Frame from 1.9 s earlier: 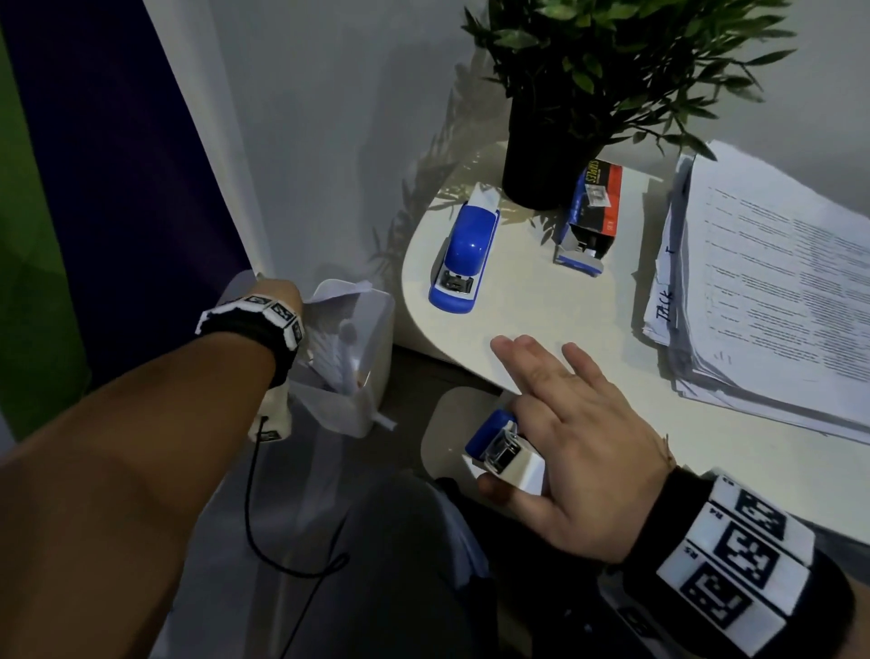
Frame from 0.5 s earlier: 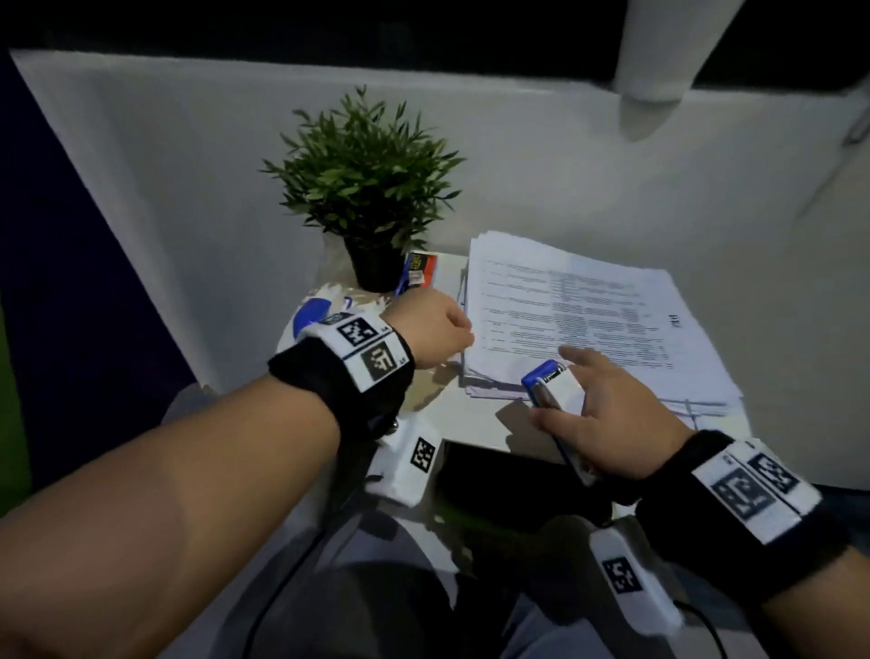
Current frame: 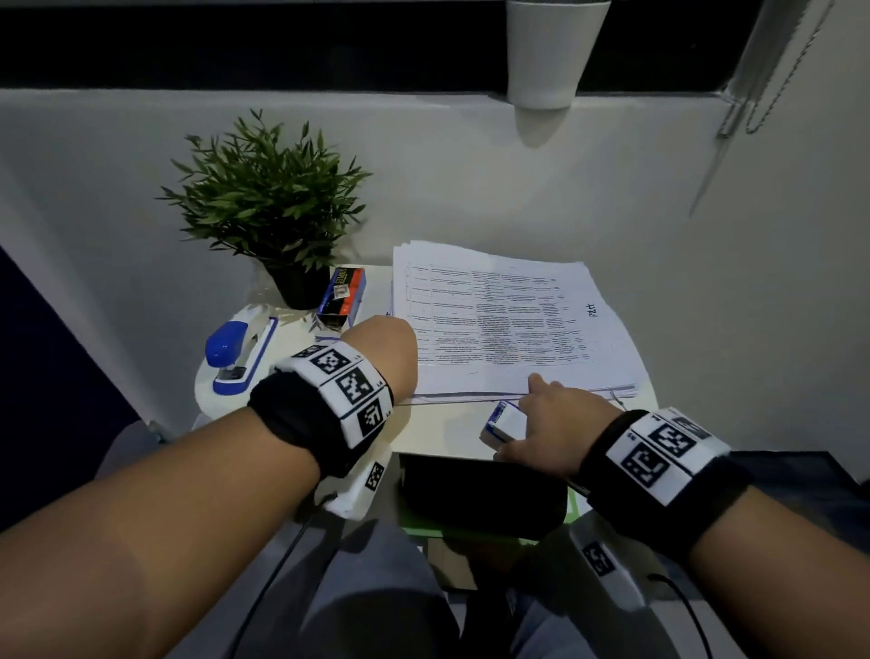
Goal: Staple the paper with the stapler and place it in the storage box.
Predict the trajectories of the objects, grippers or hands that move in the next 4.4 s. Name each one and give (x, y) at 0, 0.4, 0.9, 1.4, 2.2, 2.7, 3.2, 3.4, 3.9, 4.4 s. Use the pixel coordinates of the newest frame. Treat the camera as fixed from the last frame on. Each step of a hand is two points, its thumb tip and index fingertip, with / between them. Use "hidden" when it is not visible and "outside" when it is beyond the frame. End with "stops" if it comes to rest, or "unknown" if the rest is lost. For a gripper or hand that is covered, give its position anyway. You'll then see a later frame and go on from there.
blue and white stapler: (510, 427) (591, 379) (629, 376) (643, 437) (631, 324) (532, 270) (554, 280) (543, 284) (552, 287) (530, 388)
printed paper with short handwritten label: (506, 323) (488, 319) (493, 325) (497, 351) (500, 403) (485, 465) (485, 459) (487, 452) (490, 458) (469, 467)
left hand: (395, 365)/(394, 367) (411, 364)/(389, 375) (388, 366)/(373, 382) (382, 344)/(371, 323) (407, 292)/(413, 279) (480, 323)/(487, 318) (534, 344)/(509, 303) (552, 368)/(507, 314) (518, 369)/(509, 309) (445, 367)/(448, 355)
right hand: (488, 450)/(528, 431) (539, 348)/(577, 365) (592, 345)/(614, 367) (576, 405)/(606, 427) (628, 260)/(617, 286) (509, 202)/(522, 246) (552, 201)/(566, 267) (545, 207)/(536, 272) (564, 214)/(555, 260) (483, 374)/(512, 376)

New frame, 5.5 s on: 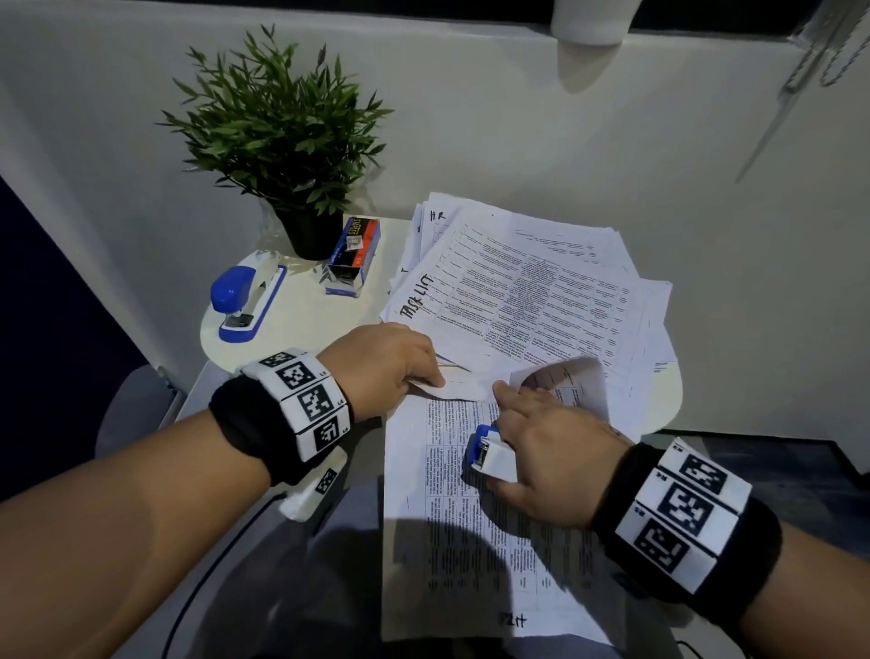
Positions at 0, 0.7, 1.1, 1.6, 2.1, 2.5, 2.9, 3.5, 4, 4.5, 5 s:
blue and white stapler: (496, 455) (613, 245) (550, 283) (552, 287) (545, 285) (556, 271) (602, 279) (592, 308) (531, 403) (550, 443) (605, 315)
printed paper with short handwritten label: (489, 503) (509, 484) (494, 485) (493, 477) (485, 471) (488, 480) (481, 451) (485, 438) (472, 489) (471, 505) (477, 492)
left hand: (408, 377)/(441, 381) (474, 349)/(455, 364) (484, 331)/(462, 356) (494, 335)/(475, 350) (556, 370)/(502, 338) (559, 353)/(514, 337) (490, 358)/(485, 342) (485, 319)/(465, 321) (454, 352)/(458, 356) (403, 402)/(432, 409) (490, 347)/(480, 351)
right hand: (479, 471)/(487, 405) (592, 188)/(600, 230) (527, 217)/(525, 249) (529, 218)/(536, 261) (534, 217)/(526, 257) (545, 203)/(548, 248) (604, 224)/(594, 242) (558, 327)/(570, 297) (569, 383)/(568, 394) (531, 421)/(528, 409) (548, 327)/(576, 316)

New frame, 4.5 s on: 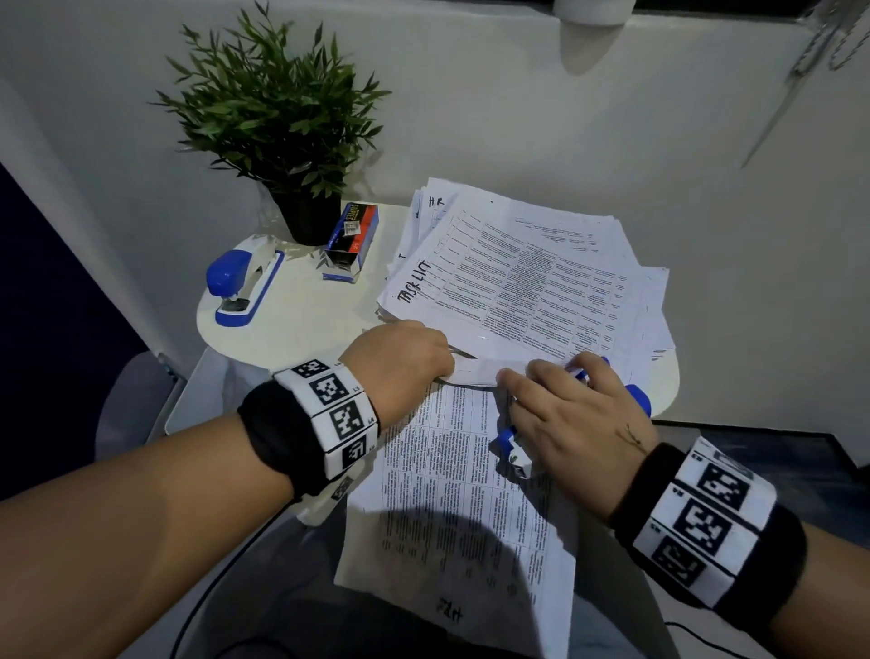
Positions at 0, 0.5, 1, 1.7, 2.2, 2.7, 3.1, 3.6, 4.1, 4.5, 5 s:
blue and white stapler: (544, 428) (601, 299) (579, 265) (601, 267) (591, 260) (685, 234) (571, 334) (553, 354) (556, 410) (541, 453) (541, 443)
printed paper with short handwritten label: (465, 489) (471, 476) (467, 466) (484, 447) (503, 426) (489, 426) (485, 441) (486, 449) (460, 465) (454, 468) (456, 487)
left hand: (399, 387)/(427, 394) (485, 332)/(476, 337) (510, 309)/(501, 310) (533, 307)/(527, 299) (603, 360)/(546, 324) (502, 344)/(504, 326) (506, 325)/(505, 316) (502, 344)/(475, 329) (445, 321)/(453, 329) (488, 352)/(525, 339) (468, 379)/(532, 350)
right hand: (525, 406)/(523, 395) (543, 311)/(572, 301) (555, 204)/(559, 224) (583, 192)/(590, 232) (580, 181)/(589, 222) (729, 137)/(732, 165) (538, 349)/(561, 323) (530, 368)/(561, 358) (524, 434)/(550, 396) (521, 472)/(525, 417) (520, 464)/(530, 418)

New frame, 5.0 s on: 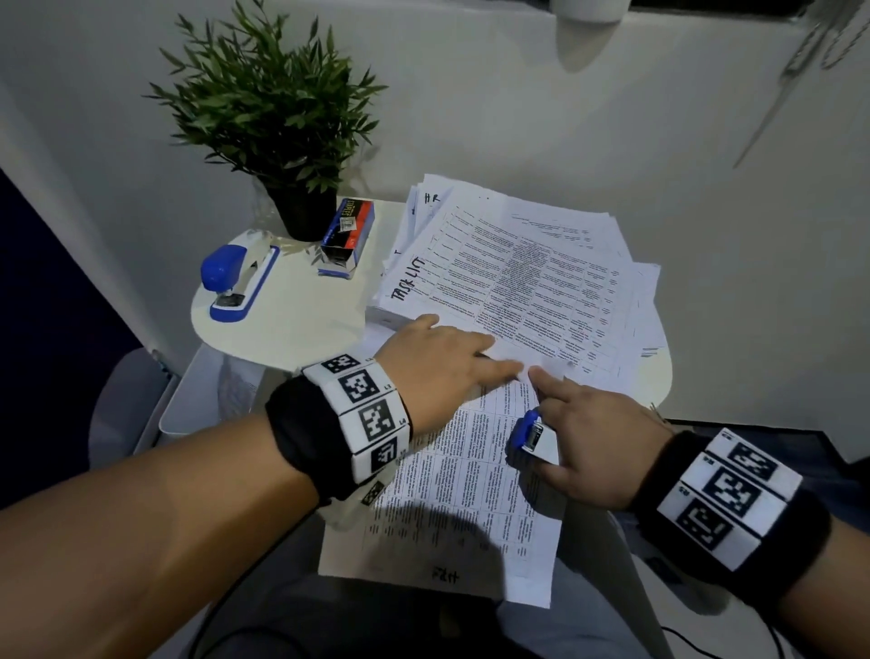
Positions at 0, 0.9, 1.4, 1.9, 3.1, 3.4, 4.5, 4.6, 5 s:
blue and white stapler: (536, 439) (559, 312) (557, 309) (557, 309) hidden hidden (548, 310) stops
printed paper with short handwritten label: (451, 482) (315, 257) (152, 285) (8, 309) (221, 385) (231, 391) stops
left hand: (463, 375)/(527, 346) (123, 187)/(145, 212) unknown
right hand: (514, 458)/(525, 414) (527, 271)/(563, 282) (260, 296)/(294, 270) (264, 322)/(291, 321) (244, 336)/(283, 324) (244, 336)/(283, 324) (526, 321)/(545, 278) (525, 336)/(543, 281) (533, 337)/(543, 290)

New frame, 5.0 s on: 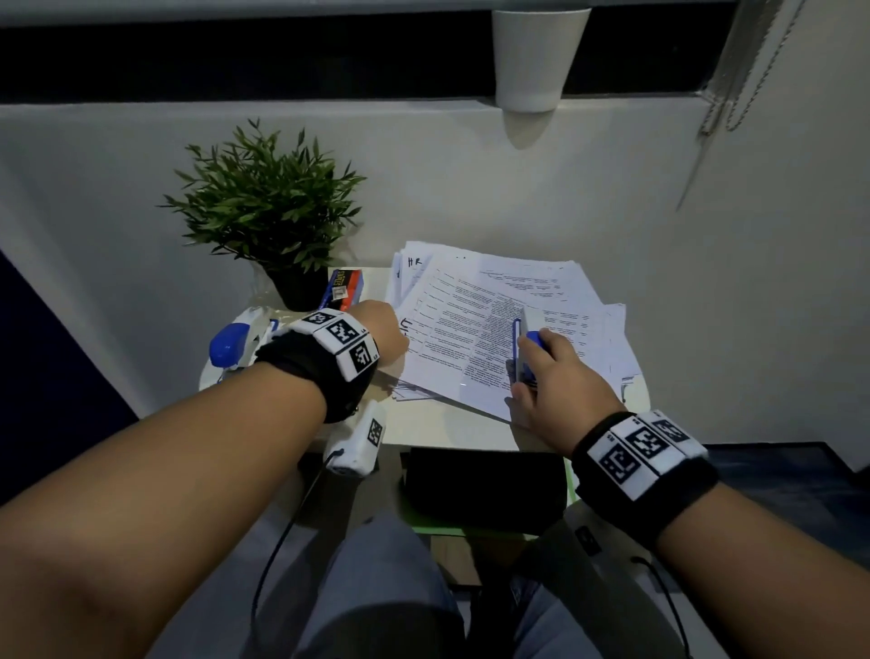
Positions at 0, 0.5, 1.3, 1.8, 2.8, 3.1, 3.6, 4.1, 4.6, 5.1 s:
blue and white stapler: (527, 348) (536, 377) (575, 325) (555, 289) (498, 291) (554, 273) (508, 418) (507, 411) (514, 409) (518, 479)
printed paper labeled TASK LIST: (496, 337) (480, 354) (489, 408) (514, 462) (515, 452) (516, 449) (496, 471) (497, 467) (491, 476) (481, 490)
left hand: (401, 331)/(386, 332) (415, 342)/(404, 335) (399, 360)/(420, 330) (421, 365)/(438, 356) (414, 360)/(429, 347) (412, 361)/(429, 345) (412, 358)/(400, 309) (415, 380)/(425, 373) (406, 380)/(426, 386) (395, 418)/(458, 402)
right hand: (515, 380)/(520, 336) (518, 364)/(552, 344) (569, 316)/(561, 320) (547, 274)/(532, 275) (493, 231)/(476, 271) (523, 232)/(534, 254) (477, 418)/(487, 405) (480, 426)/(494, 409) (504, 430)/(500, 380) (515, 495)/(505, 443)

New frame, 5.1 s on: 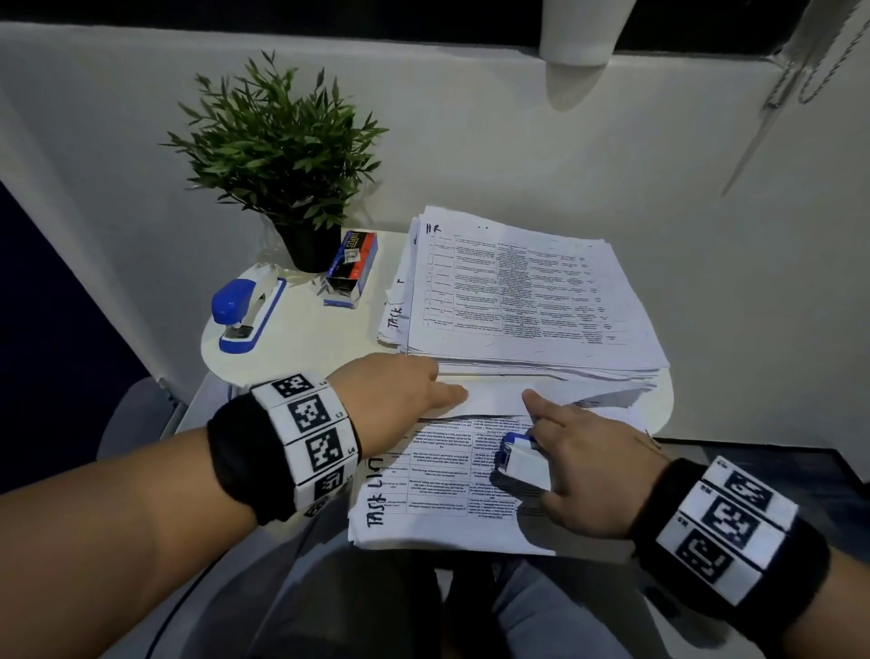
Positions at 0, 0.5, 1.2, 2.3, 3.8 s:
blue and white stapler: (525, 465) (552, 406) (559, 288) (552, 368) (535, 435)
printed paper labeled TASK LIST: (483, 469) (487, 478) (491, 446) (468, 442) (476, 484)
left hand: (402, 393)/(470, 381) (430, 374)/(459, 362) (443, 337)/(466, 339) (392, 331)/(405, 331) (444, 418)/(478, 406)
right hand: (524, 483)/(516, 428) (534, 430)/(517, 393) (543, 232)/(543, 246) (510, 367)/(544, 363) (537, 448)/(517, 372)

